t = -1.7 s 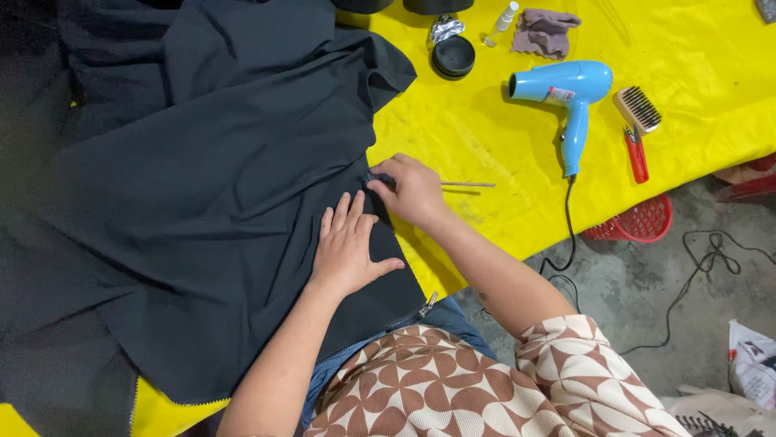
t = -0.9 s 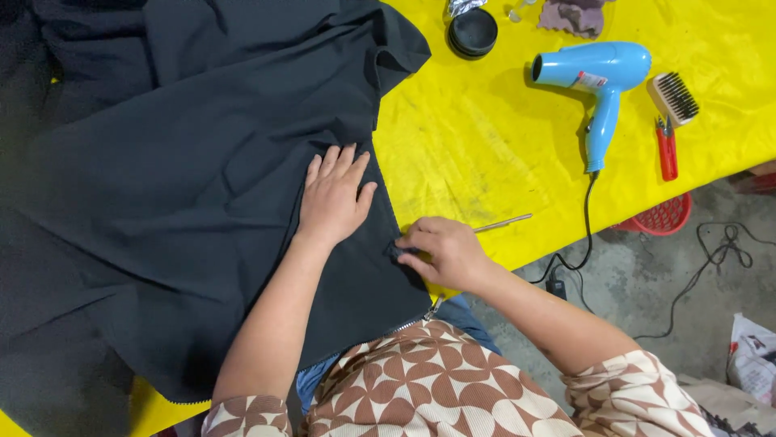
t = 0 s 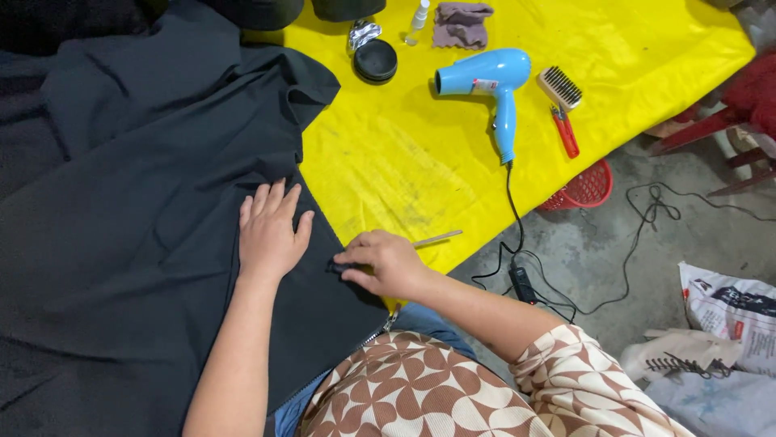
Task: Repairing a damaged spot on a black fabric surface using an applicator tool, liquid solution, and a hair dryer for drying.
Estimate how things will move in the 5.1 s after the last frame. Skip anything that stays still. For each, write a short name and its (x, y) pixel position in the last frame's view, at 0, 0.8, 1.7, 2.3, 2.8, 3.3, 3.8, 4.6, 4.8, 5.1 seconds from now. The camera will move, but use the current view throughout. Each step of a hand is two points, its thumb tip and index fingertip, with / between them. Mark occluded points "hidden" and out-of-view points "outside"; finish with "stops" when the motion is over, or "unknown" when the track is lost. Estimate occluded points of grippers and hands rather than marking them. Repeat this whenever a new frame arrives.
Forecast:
cloth-tipped applicator stick: (394, 249) (393, 231) (400, 215) stops
small clear spray bottle with white nozzle: (420, 17) (420, 17) (420, 17) (426, 1) (409, 154) (382, 217) (354, 191) (370, 235) (375, 251) (376, 255)
left hand: (310, 211)/(297, 187) (309, 214)/(295, 188) (310, 210)/(298, 186) (312, 210)/(298, 185) (314, 207)/(301, 184) (316, 255)/(298, 229) (315, 262)/(298, 236) stops
right hand: (342, 274)/(339, 261) (337, 254)/(337, 239) (366, 171)/(369, 162) (422, 0)/outside (415, 128)/(385, 104) (371, 221)/(357, 194) (343, 199)/(326, 176) (357, 237)/(345, 229) (363, 250)/(347, 243) (365, 253)/(352, 246)

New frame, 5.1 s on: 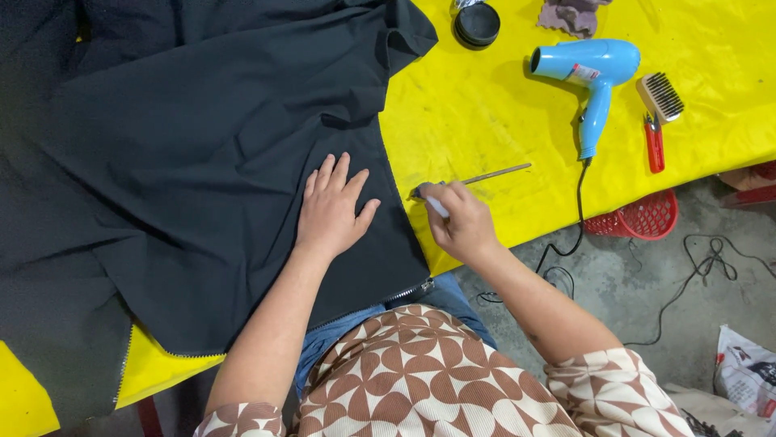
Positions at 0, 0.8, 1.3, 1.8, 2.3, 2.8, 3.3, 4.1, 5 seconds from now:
cloth-tipped applicator stick: (469, 181) (469, 181) (469, 181) (469, 181) (469, 181) (469, 181) (469, 181) (481, 224) (472, 242)
small clear spray bottle with white nozzle: (438, 208) (423, 149) (439, 230) (498, 139) outside outside outside stops
left hand: (377, 201)/(364, 174) (376, 202)/(365, 174) (379, 201)/(366, 174) (380, 200)/(368, 172) (379, 202)/(369, 169) (381, 203)/(370, 171) (381, 199)/(371, 168) (413, 259)/(397, 221) (417, 271)/(399, 213)
right hand: (428, 203)/(418, 192) (415, 145)/(402, 131) (433, 225)/(423, 222) (489, 142)/(491, 116) outside outside outside (439, 227)/(439, 209) (415, 248)/(415, 235)

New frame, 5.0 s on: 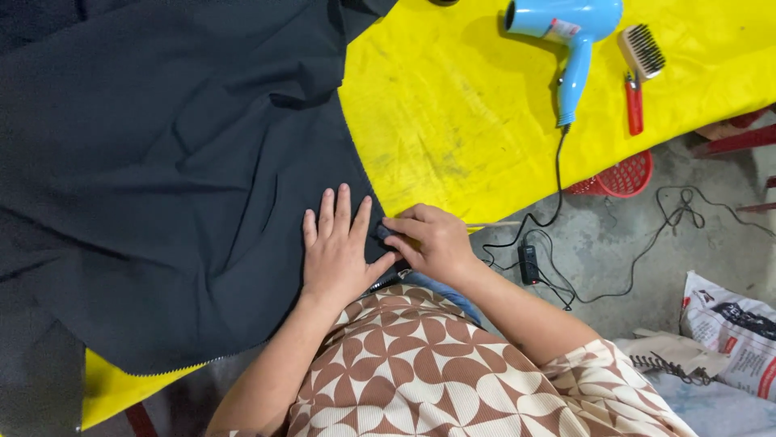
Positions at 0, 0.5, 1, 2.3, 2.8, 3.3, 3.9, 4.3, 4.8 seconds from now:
right hand: (387, 237)/(386, 223) (384, 229)/(385, 215) (387, 222)/(385, 206) (378, 237)/(376, 224) (383, 239)/(383, 224) (390, 244)/(389, 230) (388, 240)/(387, 226) (385, 236)/(383, 224) (383, 234)/(381, 219)

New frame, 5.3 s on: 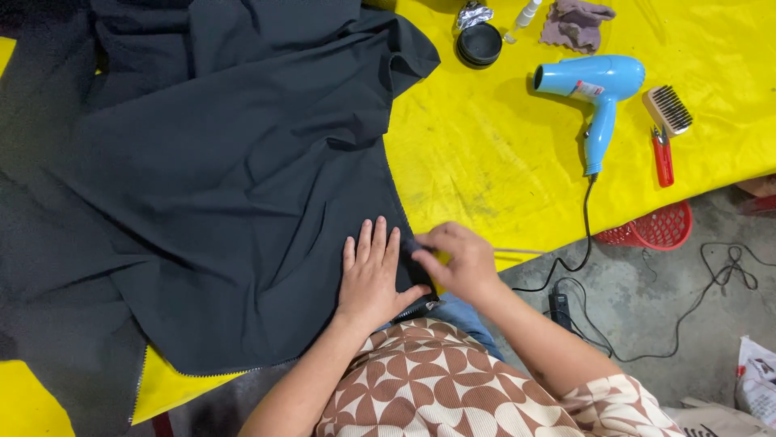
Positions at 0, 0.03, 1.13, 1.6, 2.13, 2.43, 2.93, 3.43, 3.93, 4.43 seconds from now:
cloth-tipped applicator stick: (468, 249) (468, 254) (461, 275) (463, 260) (464, 252) (458, 258) (460, 255) (462, 252) (462, 246) (456, 238)
left hand: (426, 291)/(397, 230) (425, 291)/(397, 230) (419, 290)/(397, 230) (425, 291)/(395, 231) (425, 292)/(395, 230) (421, 295)/(395, 230) (426, 294)/(395, 230) (429, 293)/(395, 231) (431, 293)/(396, 236) (429, 291)/(410, 244)
right hand: (415, 252)/(416, 239) (413, 260)/(414, 245) (412, 268)/(409, 258) (423, 244)/(416, 235) (419, 236)/(416, 225) (409, 244)/(406, 239) (412, 241)/(405, 232) (410, 237)/(406, 230) (408, 233)/(404, 228) (404, 228)/(403, 221)

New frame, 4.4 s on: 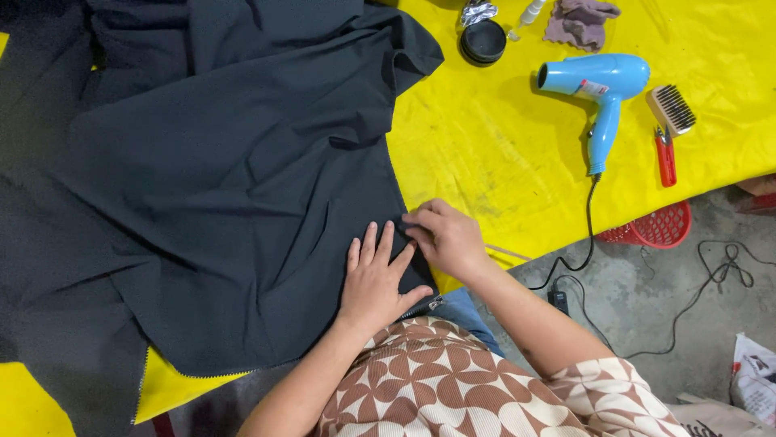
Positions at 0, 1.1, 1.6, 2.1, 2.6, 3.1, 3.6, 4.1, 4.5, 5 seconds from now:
cloth-tipped applicator stick: (460, 239) (455, 230) (457, 237) (455, 235) (452, 221) (448, 212) (456, 235) (462, 249) (474, 272) (477, 276)
left hand: (432, 292)/(413, 244) (432, 292)/(413, 243) (431, 292)/(412, 244) (433, 292)/(414, 242) (433, 291)/(414, 243) (433, 291)/(414, 242) (432, 292)/(415, 246) (432, 288)/(415, 258) (427, 286)/(411, 264) (427, 291)/(404, 240)
right hand: (408, 228)/(406, 221) (403, 213)/(404, 202) (405, 225)/(404, 216) (402, 219)/(403, 210) (400, 204)/(400, 194) (393, 197)/(393, 186) (403, 221)/(406, 210) (408, 238)/(409, 227) (421, 266)/(419, 255) (424, 273)/(423, 262)

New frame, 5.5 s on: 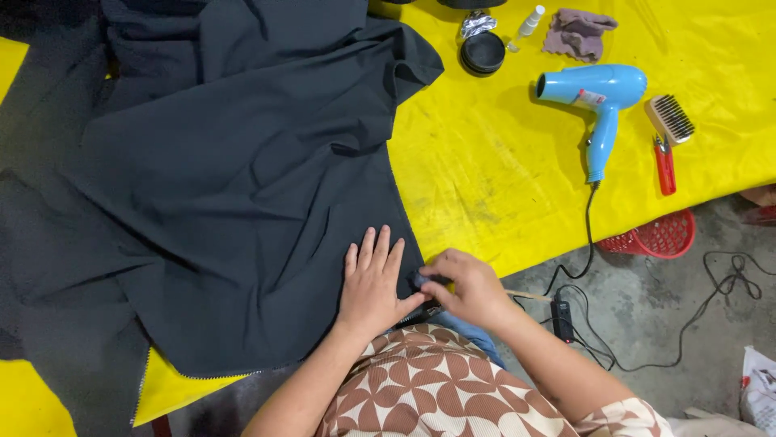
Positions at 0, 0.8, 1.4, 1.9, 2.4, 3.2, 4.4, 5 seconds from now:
cloth-tipped applicator stick: (478, 288) (478, 263) (467, 263) (473, 261) (471, 265) (467, 279) (467, 256) (461, 236)
left hand: (421, 298)/(402, 240) (429, 297)/(401, 241) (428, 298)/(401, 242) (431, 298)/(400, 241) (430, 298)/(400, 242) (423, 298)/(402, 243) (426, 305)/(416, 278) (426, 306)/(416, 278)
right hand: (421, 286)/(422, 274) (428, 249)/(429, 240) (414, 253)/(417, 245) (422, 250)/(424, 240) (419, 255)/(421, 245) (418, 274)/(419, 262) (416, 243)/(419, 232) (413, 221)/(415, 209)

